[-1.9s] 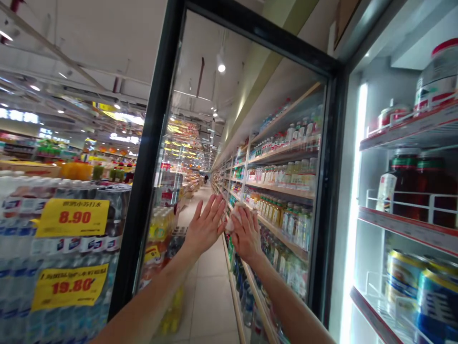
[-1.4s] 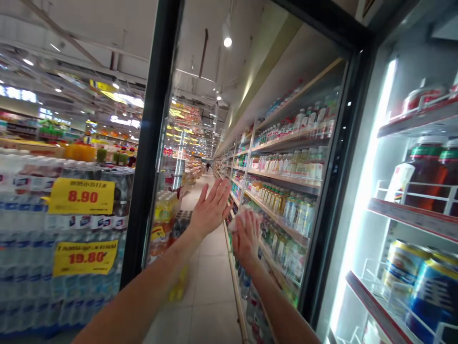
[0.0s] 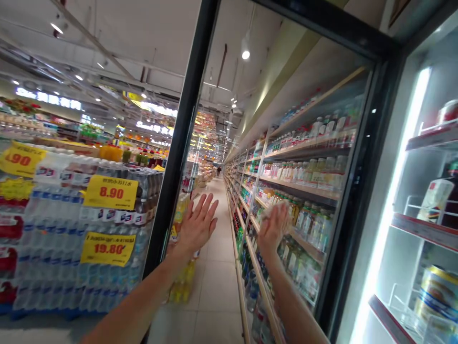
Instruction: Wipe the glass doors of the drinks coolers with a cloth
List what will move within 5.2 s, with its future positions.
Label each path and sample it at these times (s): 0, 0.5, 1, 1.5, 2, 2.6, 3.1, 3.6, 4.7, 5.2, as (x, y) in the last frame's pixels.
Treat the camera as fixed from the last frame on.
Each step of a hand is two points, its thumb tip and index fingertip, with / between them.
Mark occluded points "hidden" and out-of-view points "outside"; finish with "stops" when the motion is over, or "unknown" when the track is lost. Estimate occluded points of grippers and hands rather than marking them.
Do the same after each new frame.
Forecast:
white cloth: (278, 213) (295, 211) (256, 182) (305, 194) (321, 216) (293, 224) (297, 233) (293, 235) (272, 233) (295, 230)
right hand: (267, 222)/(274, 207) (282, 217)/(290, 203) (248, 188)/(248, 172) (295, 196)/(303, 183) (308, 213)/(318, 202) (284, 232)/(290, 219) (288, 239)/(296, 226) (281, 241)/(288, 228) (267, 243)/(269, 228) (288, 237)/(295, 224)

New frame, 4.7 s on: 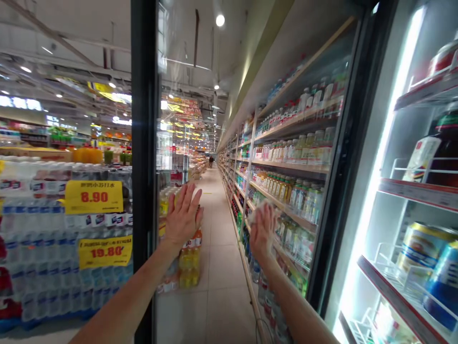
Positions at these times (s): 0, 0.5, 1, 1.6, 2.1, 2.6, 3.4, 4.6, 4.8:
white cloth: (262, 215) (285, 208) (295, 196) (263, 185) (277, 172) (277, 151) (253, 166) (280, 213) (254, 229)
left hand: (201, 209)/(201, 191) (201, 208)/(201, 190) (200, 208)/(201, 191) (201, 207)/(201, 190) (200, 207)/(201, 190) (200, 208)/(200, 190) (198, 209)/(199, 191) (217, 219)/(220, 201) unknown
right hand: (258, 225)/(259, 211) (279, 217)/(285, 202) (283, 204)/(294, 191) (261, 196)/(259, 180) (272, 182)/(274, 167) (268, 163)/(272, 146) (249, 175)/(247, 159) (270, 224)/(274, 209) (256, 238)/(252, 224)

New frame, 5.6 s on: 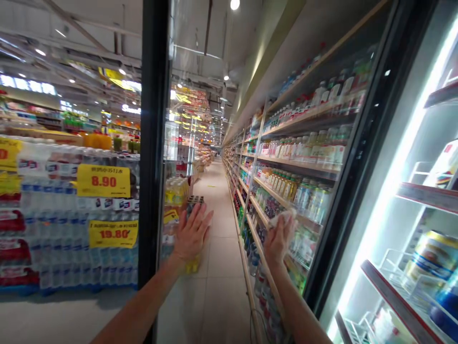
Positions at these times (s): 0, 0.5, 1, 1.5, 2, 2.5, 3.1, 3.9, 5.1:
white cloth: (283, 222) (295, 232) (317, 227) (306, 213) (312, 193) (238, 202) (211, 175) (219, 150) (243, 204)
left hand: (208, 226)/(213, 211) (208, 225)/(213, 210) (209, 225)/(214, 210) (209, 225)/(214, 210) (208, 225)/(213, 210) (232, 221)/(236, 203) (218, 193)/(219, 174) (227, 171)/(232, 153) (237, 201)/(245, 187)
right hand: (269, 232)/(275, 218) (281, 235)/(290, 222) (302, 228)/(312, 217) (293, 216)/(302, 203) (292, 202)/(301, 188) (242, 220)/(243, 198) (275, 195)/(280, 179) stops

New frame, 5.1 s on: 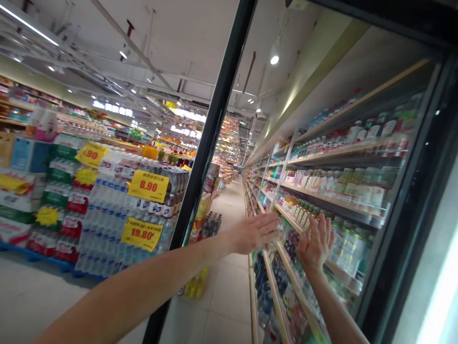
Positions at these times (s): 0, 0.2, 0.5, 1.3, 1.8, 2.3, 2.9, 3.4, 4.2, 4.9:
white cloth: (270, 235) (239, 169) (247, 249) (256, 211) (272, 207) (275, 212) (282, 207) (283, 202) (237, 201) (231, 191)
left hand: (265, 230)/(275, 218) (246, 183)/(250, 167) (240, 247)/(255, 240) (252, 218)/(262, 203) (265, 210)/(276, 196) (268, 218)/(279, 206) (280, 218)/(286, 200) (281, 208)/(289, 194) (237, 216)/(248, 206) (235, 212)/(242, 199)

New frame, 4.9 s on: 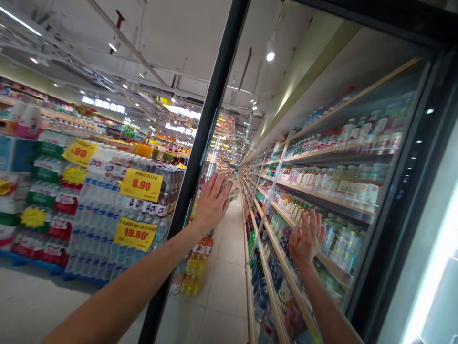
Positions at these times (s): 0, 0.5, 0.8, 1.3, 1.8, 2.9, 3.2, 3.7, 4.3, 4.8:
white cloth: (226, 189) (242, 193) (252, 196) (267, 186) (263, 179) (241, 148) (277, 190) (259, 197) (242, 184) (253, 165)

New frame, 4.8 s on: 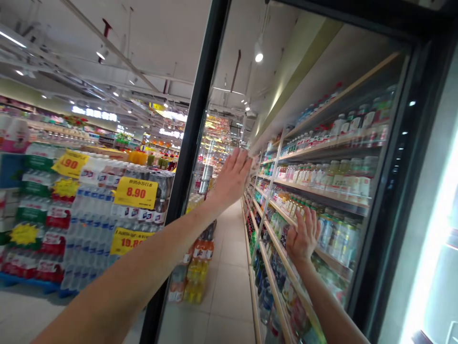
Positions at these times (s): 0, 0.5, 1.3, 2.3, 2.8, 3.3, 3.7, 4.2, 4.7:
white cloth: (243, 165) (239, 165) (244, 212) (251, 188) (260, 180) (268, 174) (268, 182) (248, 173) (231, 190)
left hand: (250, 184)/(255, 168) (246, 179)/(252, 163) (236, 220)/(251, 210) (248, 203)/(260, 190) (259, 195)/(268, 181) (269, 190)/(277, 176) (263, 192)/(273, 180) (248, 187)/(256, 173) (231, 210)/(241, 195)

